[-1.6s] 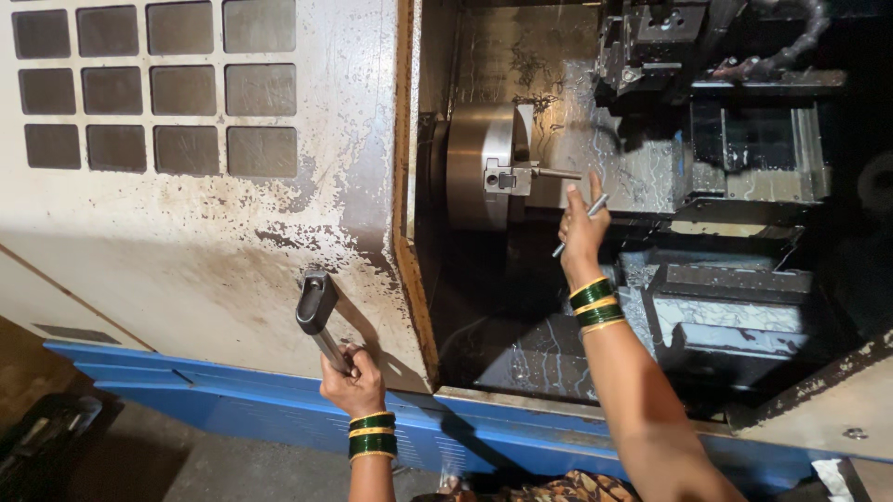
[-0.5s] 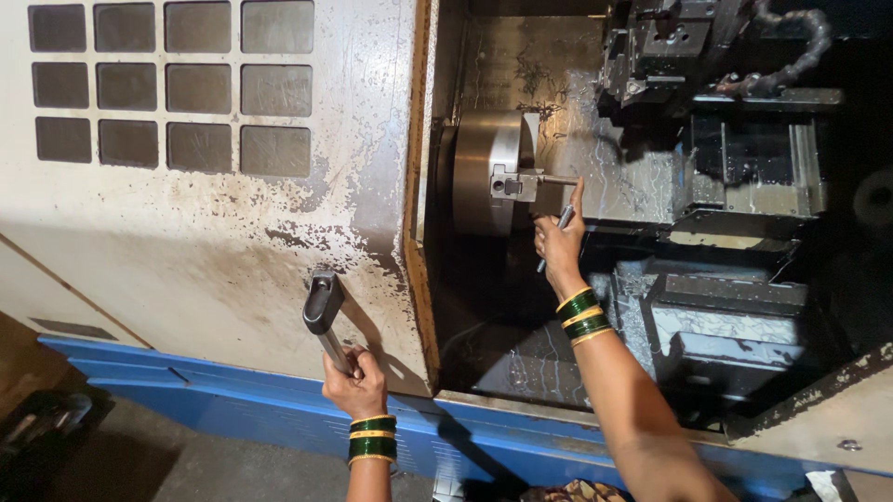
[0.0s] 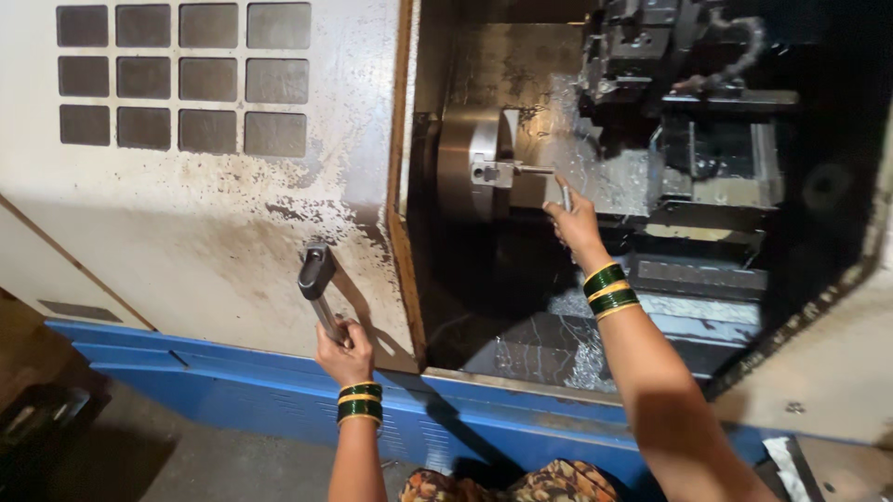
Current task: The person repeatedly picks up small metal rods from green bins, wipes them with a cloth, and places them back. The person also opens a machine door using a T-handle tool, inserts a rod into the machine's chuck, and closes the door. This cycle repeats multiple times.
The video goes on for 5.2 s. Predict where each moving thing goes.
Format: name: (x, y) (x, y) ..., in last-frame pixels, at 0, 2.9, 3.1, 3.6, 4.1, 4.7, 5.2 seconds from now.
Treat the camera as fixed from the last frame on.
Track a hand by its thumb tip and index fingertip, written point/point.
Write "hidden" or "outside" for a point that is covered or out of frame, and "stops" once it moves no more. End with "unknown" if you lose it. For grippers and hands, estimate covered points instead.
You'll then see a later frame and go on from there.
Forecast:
cream sliding machine door with handle: (234, 188) (382, 190) (417, 200) stops
small steel rod: (569, 212) hidden (712, 234) (660, 438) (710, 456) (673, 434) (679, 435)
left hand: (349, 320)/(344, 322) (486, 334)/(479, 333) (485, 338)/(478, 324) (537, 422)/(532, 393) (623, 445)/(636, 422) (663, 455)/(662, 442) (666, 455)/(664, 443)
right hand: (545, 207)/(560, 171) (788, 40)/(816, 27) (669, 242)/(684, 225) (632, 428)/(650, 422) (689, 443)/(701, 445) (655, 433)/(671, 421) (655, 419)/(673, 445)

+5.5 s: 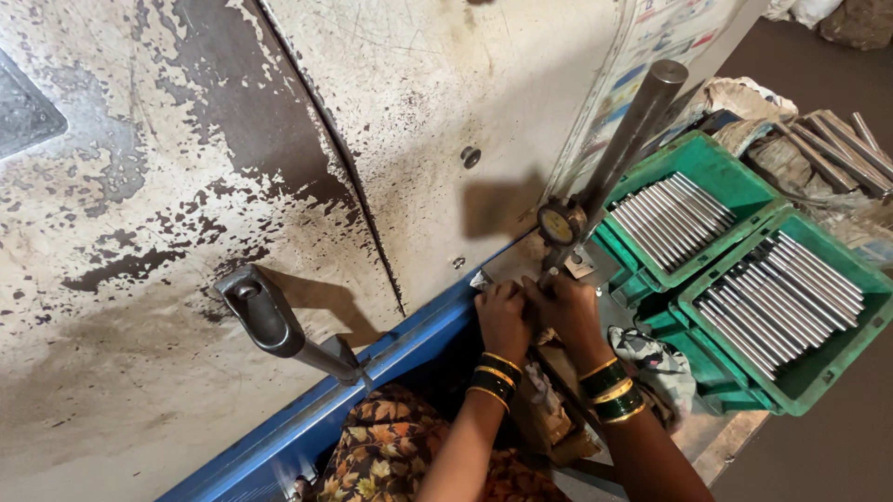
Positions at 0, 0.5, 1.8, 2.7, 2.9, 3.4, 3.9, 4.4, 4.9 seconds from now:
small steel rod: hidden hidden (641, 293) (576, 326) (528, 344) (461, 394) (471, 387) (630, 316) (643, 310)
flat notched metal gauge: hidden hidden (568, 295) (527, 332) (511, 348) (459, 399) (473, 384) (544, 324) hidden
left hand: (529, 306)/(528, 297) (524, 291)/(527, 282) (561, 324)/(555, 286) (521, 321)/(530, 327) (487, 334)/(508, 336) (443, 351)/(467, 364) (462, 343)/(476, 350) (543, 317)/(543, 303) (579, 311)/(581, 282)
right hand: (524, 282)/(539, 290) (526, 264)/(541, 274) (628, 280)/(622, 309) (596, 314)/(585, 321) (546, 334)/(546, 319) (477, 367)/(474, 345) (486, 359)/(481, 331) (643, 300)/(630, 282) (656, 295)/(642, 283)

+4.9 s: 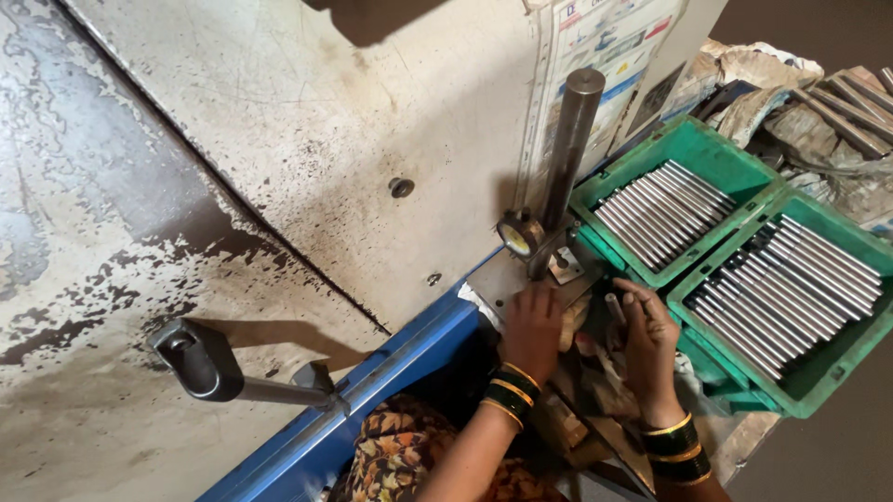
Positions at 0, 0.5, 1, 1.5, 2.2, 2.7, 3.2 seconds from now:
small steel rod: (617, 312) (618, 322) (572, 342) (462, 396) (405, 429) (401, 429) (446, 400)
flat notched metal gauge: (564, 265) (571, 282) (530, 314) (470, 370) (431, 380) (434, 383) (461, 378)
left hand: (560, 316)/(559, 287) (583, 314)/(588, 284) (521, 337)/(524, 331) (450, 390)/(453, 372) (414, 401)/(409, 372) (415, 402)/(414, 383) (443, 392)/(446, 373)
right hand: (629, 297)/(615, 285) (629, 308)/(615, 295) (589, 332)/(587, 307) (496, 356)/(507, 322) (434, 385)/(435, 351) (425, 385)/(420, 363) (462, 366)/(463, 327)

